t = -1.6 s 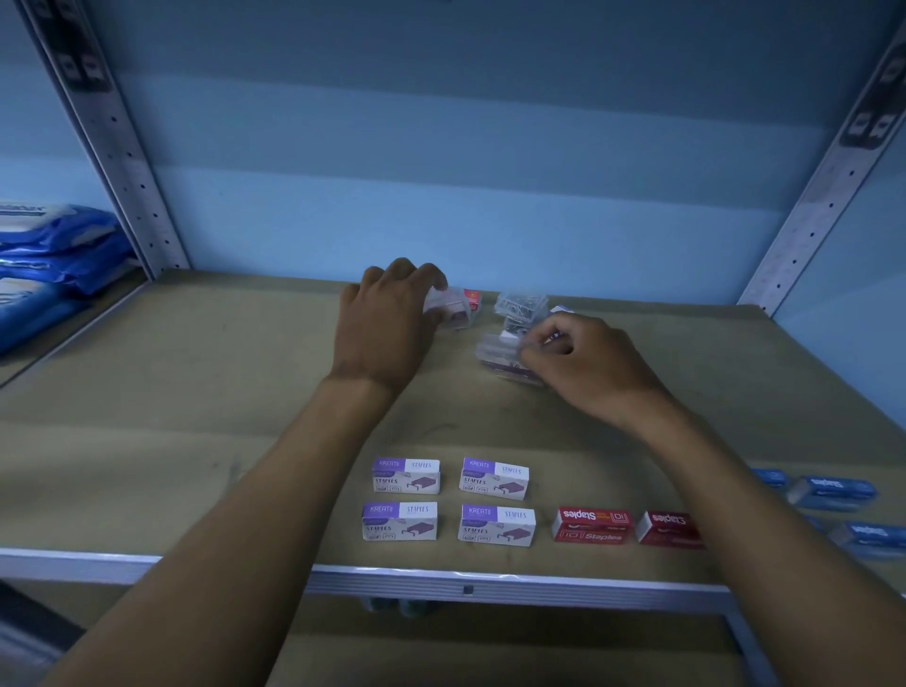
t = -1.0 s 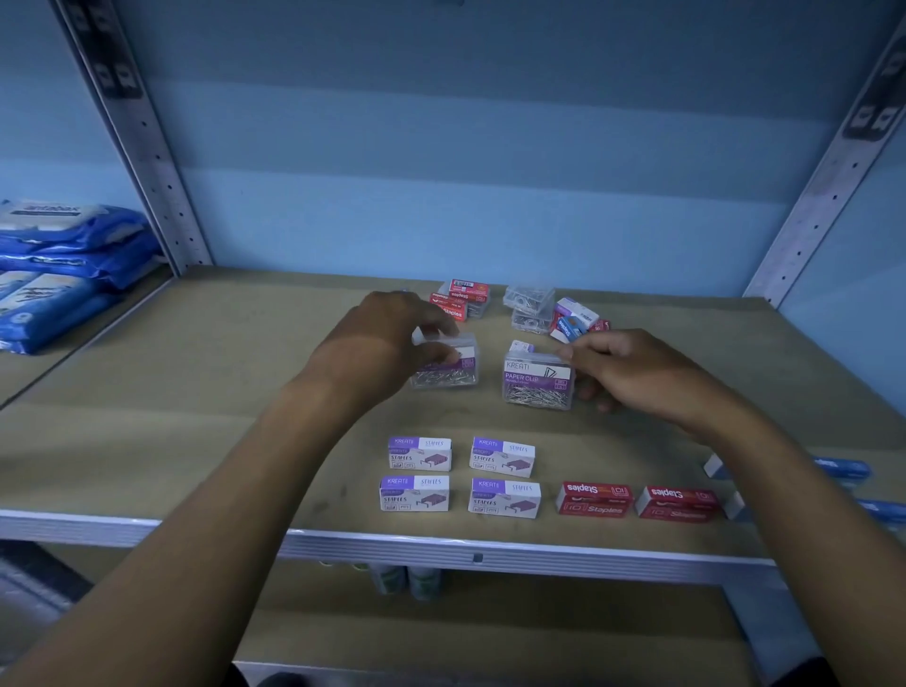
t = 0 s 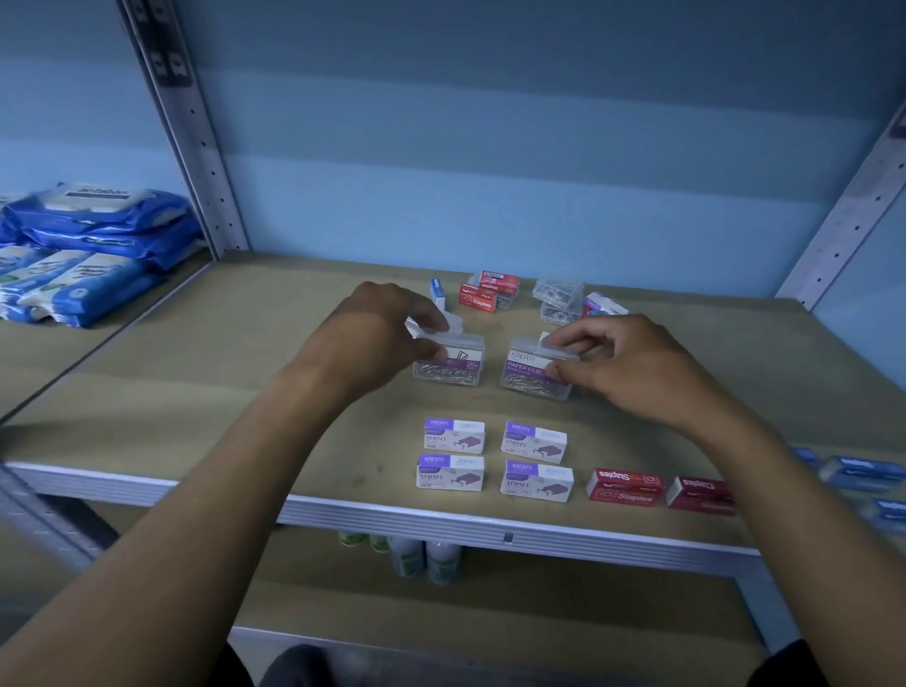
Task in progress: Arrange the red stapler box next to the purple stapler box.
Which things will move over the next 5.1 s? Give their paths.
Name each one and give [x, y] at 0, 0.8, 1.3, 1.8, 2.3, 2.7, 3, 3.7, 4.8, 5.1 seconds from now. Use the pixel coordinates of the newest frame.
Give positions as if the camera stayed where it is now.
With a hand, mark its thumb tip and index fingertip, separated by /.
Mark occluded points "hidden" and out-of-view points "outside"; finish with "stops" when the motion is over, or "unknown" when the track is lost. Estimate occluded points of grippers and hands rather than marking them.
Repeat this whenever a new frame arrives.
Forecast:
transparent paperclip box: [450, 360] [235, 412] [244, 443] [237, 447] [268, 444] stops
transparent paperclip box: [537, 368] [343, 422] [346, 455] [345, 456] [353, 451] stops
transparent paperclip box: [442, 323] [442, 323] [442, 323] [442, 323] [442, 323] [438, 325] [442, 326] [445, 328] [426, 361] [427, 360]
transparent paperclip box: [558, 292] [558, 292] [558, 292] [558, 292] [558, 292] [556, 291] [548, 291] [555, 268] [520, 369] [520, 370]
left hand: [437, 352]/[441, 328] [229, 404]/[240, 371] [239, 429]/[250, 395] [257, 430]/[267, 376] [395, 373]/[398, 330] [422, 346]/[443, 311] [427, 355]/[452, 313] [438, 358]/[454, 316] [439, 369]/[455, 346] [436, 365]/[450, 341]
right hand: [547, 367]/[548, 348] [350, 425]/[357, 392] [349, 467]/[361, 428] [334, 466]/[354, 408] [464, 372]/[462, 337] [541, 318]/[542, 277] [534, 309]/[541, 260] [552, 284]/[548, 255] [546, 379]/[527, 344] [537, 372]/[525, 338]

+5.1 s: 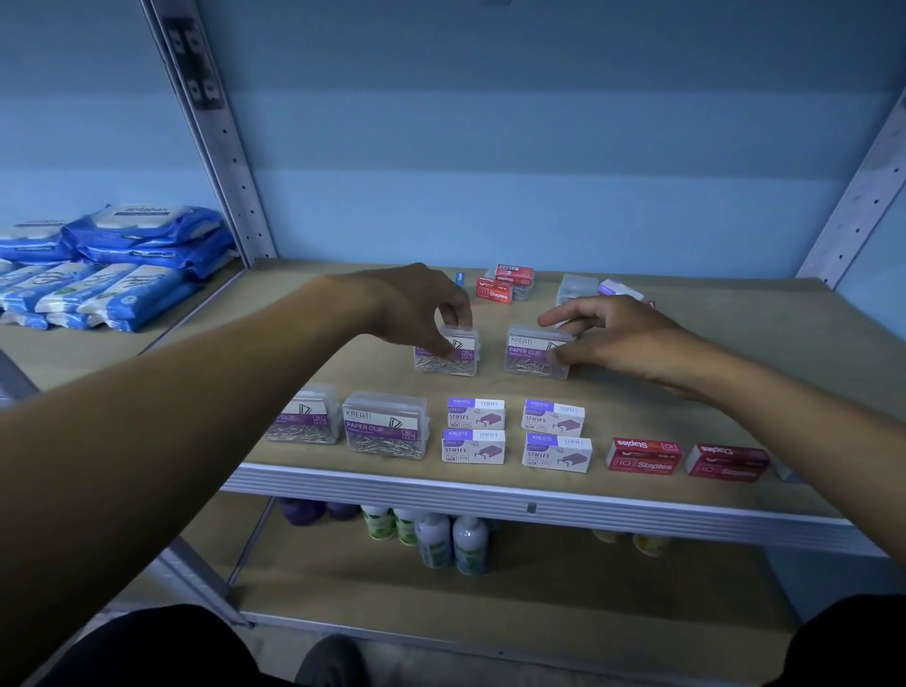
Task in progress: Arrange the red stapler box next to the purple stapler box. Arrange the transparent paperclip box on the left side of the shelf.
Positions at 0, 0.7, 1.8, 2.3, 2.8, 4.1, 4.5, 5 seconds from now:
transparent paperclip box: [447, 350] [361, 353] [330, 370] [312, 374] stops
transparent paperclip box: [537, 351] [441, 355] [376, 381] [418, 361] stops
purple and white staple box: [620, 290] [620, 290] [620, 290] [620, 290] [620, 290] [650, 311] [645, 316] [637, 325]
left hand: [456, 350]/[468, 328] [361, 349]/[376, 327] [322, 370]/[349, 337] [510, 350]/[517, 321] [570, 350]/[577, 313] [575, 365]/[569, 318] [577, 361]/[580, 311] [570, 363]/[572, 335]
right hand: [553, 353]/[541, 322] [461, 348]/[456, 325] [408, 369]/[406, 342] [563, 338]/[549, 325] [634, 328]/[624, 305] [653, 321]/[660, 303] [646, 322]/[639, 311] [630, 341]/[617, 306]

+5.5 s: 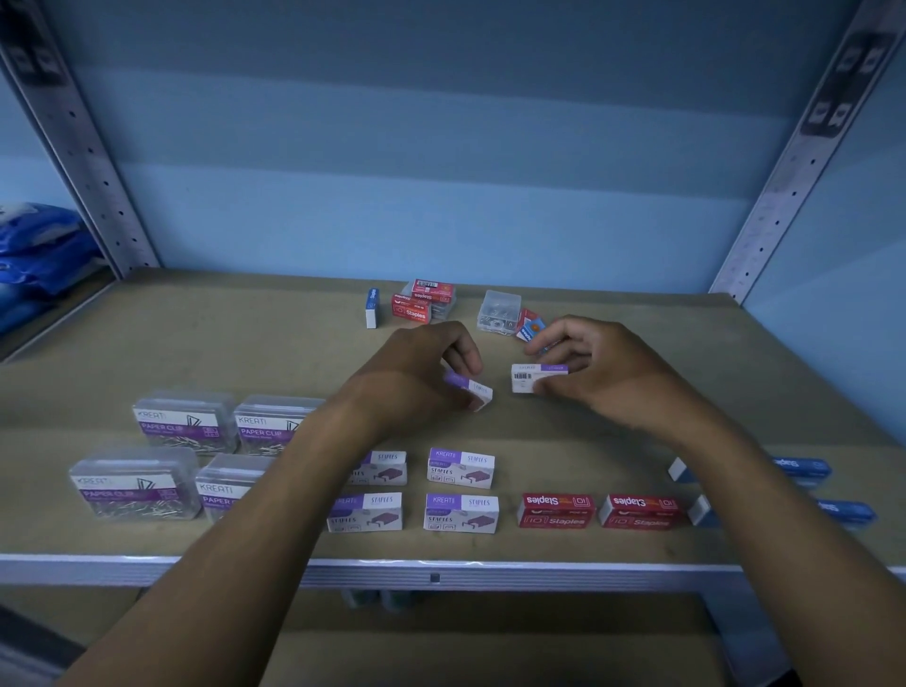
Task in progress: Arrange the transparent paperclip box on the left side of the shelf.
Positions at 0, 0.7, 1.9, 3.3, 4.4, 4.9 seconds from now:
purple and white staple box: [469, 390] [467, 401] [409, 410] [380, 428] stops
purple and white staple box: [538, 377] [532, 392] [540, 382] [450, 425] stops
left hand: [481, 402]/[477, 374] [474, 406]/[477, 374] [406, 412]/[406, 396] [374, 429]/[379, 413] [399, 353]/[391, 283] [401, 332]/[377, 274]
right hand: [531, 384]/[527, 356] [544, 359]/[514, 359] [524, 403]/[519, 386] [448, 425]/[414, 357] [518, 363]/[505, 330] [541, 362]/[515, 320]

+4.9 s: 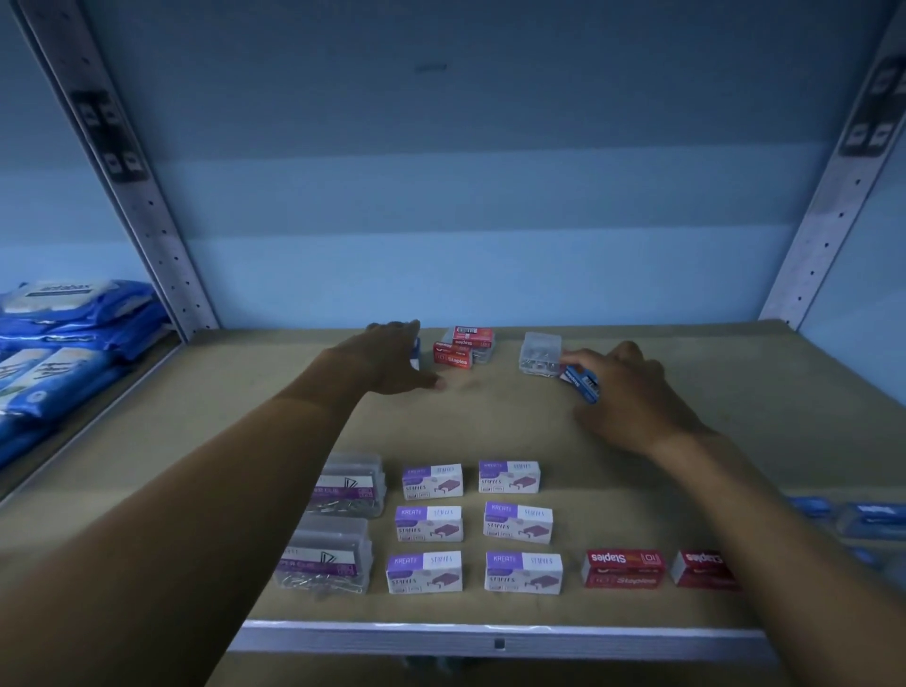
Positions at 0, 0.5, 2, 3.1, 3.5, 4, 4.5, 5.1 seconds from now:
blue staple box: [416, 353] [427, 359] [456, 432] [475, 414] [472, 421] [475, 425] [639, 418] [755, 463]
blue staple box: [580, 381] [581, 385] [537, 433] [538, 433] [537, 433] [547, 434] [731, 433] [852, 474]
left hand: [446, 379]/[419, 322] [436, 380]/[432, 347] [491, 434]/[456, 401] [480, 427]/[489, 406] [462, 418]/[454, 401] [470, 423]/[466, 412] [632, 420]/[624, 408] [747, 461]/[735, 448]
right hand: [590, 404]/[559, 361] [591, 399]/[561, 383] [541, 417]/[527, 402] [547, 432]/[534, 414] [546, 432]/[536, 418] [553, 429]/[539, 417] [731, 432]/[717, 417] [849, 476]/[829, 456]

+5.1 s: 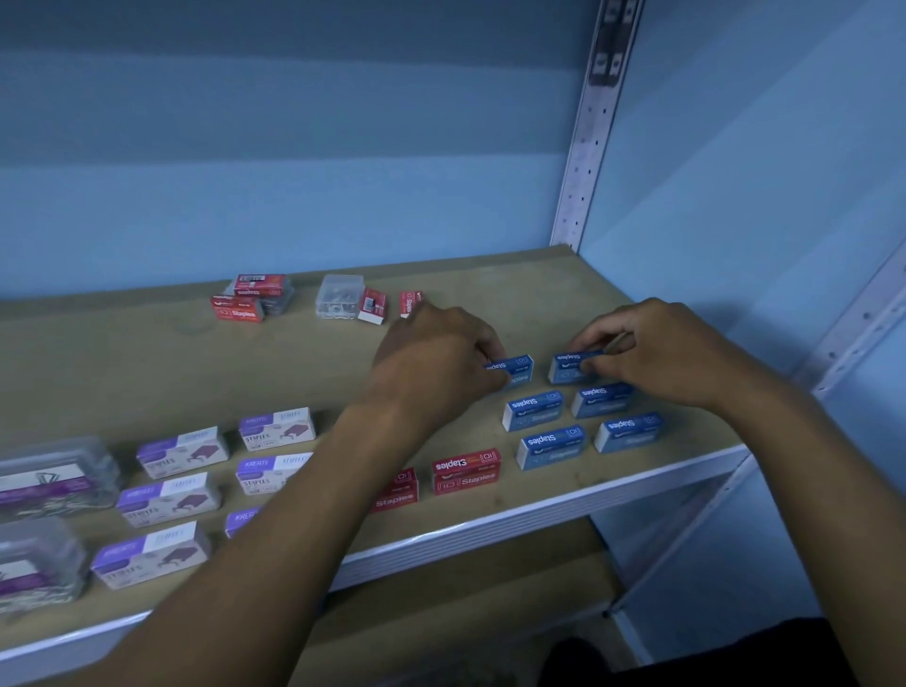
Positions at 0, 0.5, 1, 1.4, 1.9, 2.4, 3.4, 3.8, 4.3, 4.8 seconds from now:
blue staple box: [510, 371] [519, 377] [496, 386] stops
red staple box: [372, 306] [372, 306] [372, 306] [372, 306] [376, 327] [372, 367] [356, 393] [352, 390] [371, 381] [380, 441]
red staple box: [411, 303] [411, 303] [411, 303] [411, 303] [420, 322] [421, 351] [414, 359] [416, 357] [430, 368] [453, 424]
left hand: [505, 371]/[497, 361] [519, 381]/[507, 359] [424, 357]/[386, 302] [416, 368]/[383, 299] [425, 381]/[396, 329] [344, 355]/[374, 317] [333, 384]/[340, 373] [339, 397]/[341, 372] [367, 381]/[366, 367] [380, 439]/[378, 415]
right hand: [584, 369]/[569, 355] [574, 358]/[563, 345] [460, 326]/[450, 312] [416, 332]/[403, 311] [421, 343]/[422, 348] [425, 337]/[428, 346] [423, 362]/[407, 349] [422, 358]/[409, 344] [426, 377]/[420, 360] [450, 419]/[447, 407]

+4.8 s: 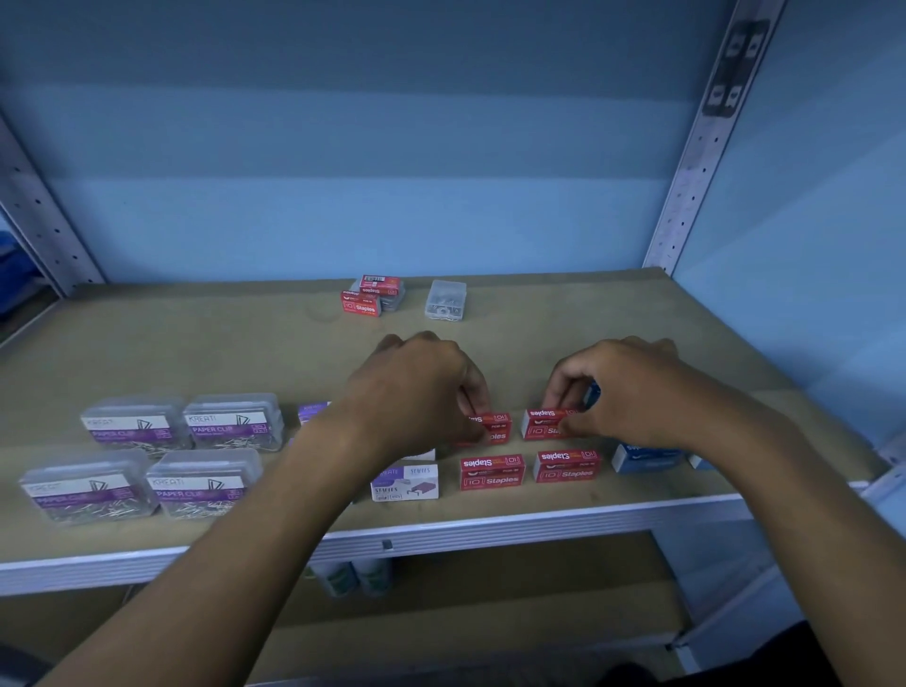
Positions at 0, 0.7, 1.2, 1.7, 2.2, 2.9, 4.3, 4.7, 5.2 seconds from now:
red staple box: [360, 303] [360, 303] [360, 303] [358, 305] [366, 314] [423, 347] [430, 365] [432, 364] [462, 370]
red staple box: [379, 285] [379, 285] [379, 285] [378, 286] [414, 292] [507, 335] [487, 357] [488, 357] [516, 371]
left hand: [490, 425]/[488, 406] [442, 378]/[428, 353] [340, 313]/[339, 279] [344, 304]/[342, 295] [344, 313]/[344, 309] [407, 341]/[403, 337] [439, 361]/[436, 340] [439, 353]/[443, 342] [469, 358]/[473, 346]
right hand: [552, 417]/[549, 406] [504, 365]/[498, 360] [420, 297]/[411, 274] [386, 295]/[387, 284] [423, 285]/[418, 288] [502, 324]/[488, 326] [503, 352]/[495, 338] [503, 347]/[495, 343] [532, 360]/[523, 358]

